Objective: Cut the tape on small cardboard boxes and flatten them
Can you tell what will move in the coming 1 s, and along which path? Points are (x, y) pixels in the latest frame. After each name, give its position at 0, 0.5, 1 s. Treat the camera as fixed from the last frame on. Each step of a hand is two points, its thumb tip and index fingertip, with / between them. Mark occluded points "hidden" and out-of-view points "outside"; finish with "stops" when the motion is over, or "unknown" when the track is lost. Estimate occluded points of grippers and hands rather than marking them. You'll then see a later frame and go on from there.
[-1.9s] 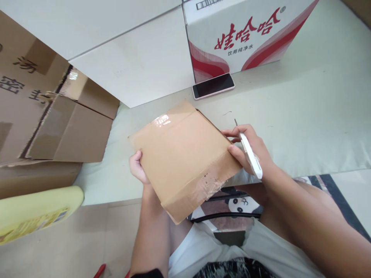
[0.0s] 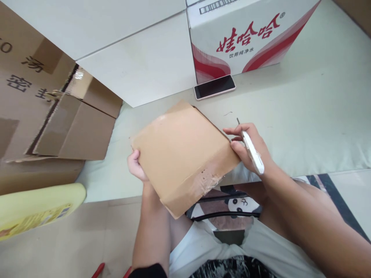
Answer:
small brown cardboard box: (185, 158) (178, 151) (182, 148)
white utility knife: (252, 151) (244, 152) (247, 148)
right hand: (228, 143)/(232, 134) (221, 148)/(231, 135) (225, 142)/(238, 130)

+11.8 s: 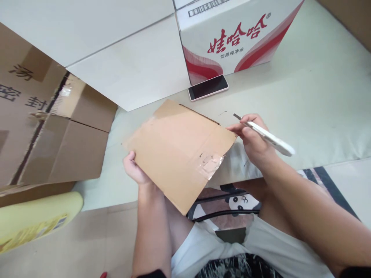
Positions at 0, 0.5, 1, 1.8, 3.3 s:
small brown cardboard box: (181, 154) (176, 147) (182, 146) stops
white utility knife: (268, 137) (242, 143) (238, 149) (245, 146) (242, 148)
right hand: (240, 127)/(243, 123) (222, 139)/(230, 131) (217, 147)/(224, 135) (221, 139)/(233, 131) (222, 141)/(231, 134)

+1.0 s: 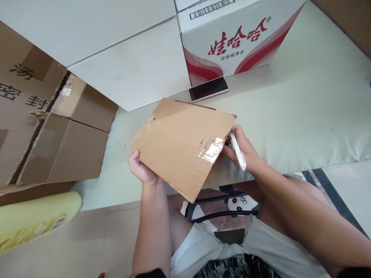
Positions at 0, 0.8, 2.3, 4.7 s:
small brown cardboard box: (183, 147) (181, 148) (183, 147) (180, 155)
white utility knife: (238, 151) (245, 148) (241, 149) (254, 138)
left hand: (136, 149)/(145, 141) (137, 150)/(144, 141) (138, 150)/(146, 141) (130, 153)/(139, 153)
right hand: (216, 148)/(224, 136) (221, 141)/(233, 133) (222, 142)/(231, 135) (233, 127)/(239, 128)

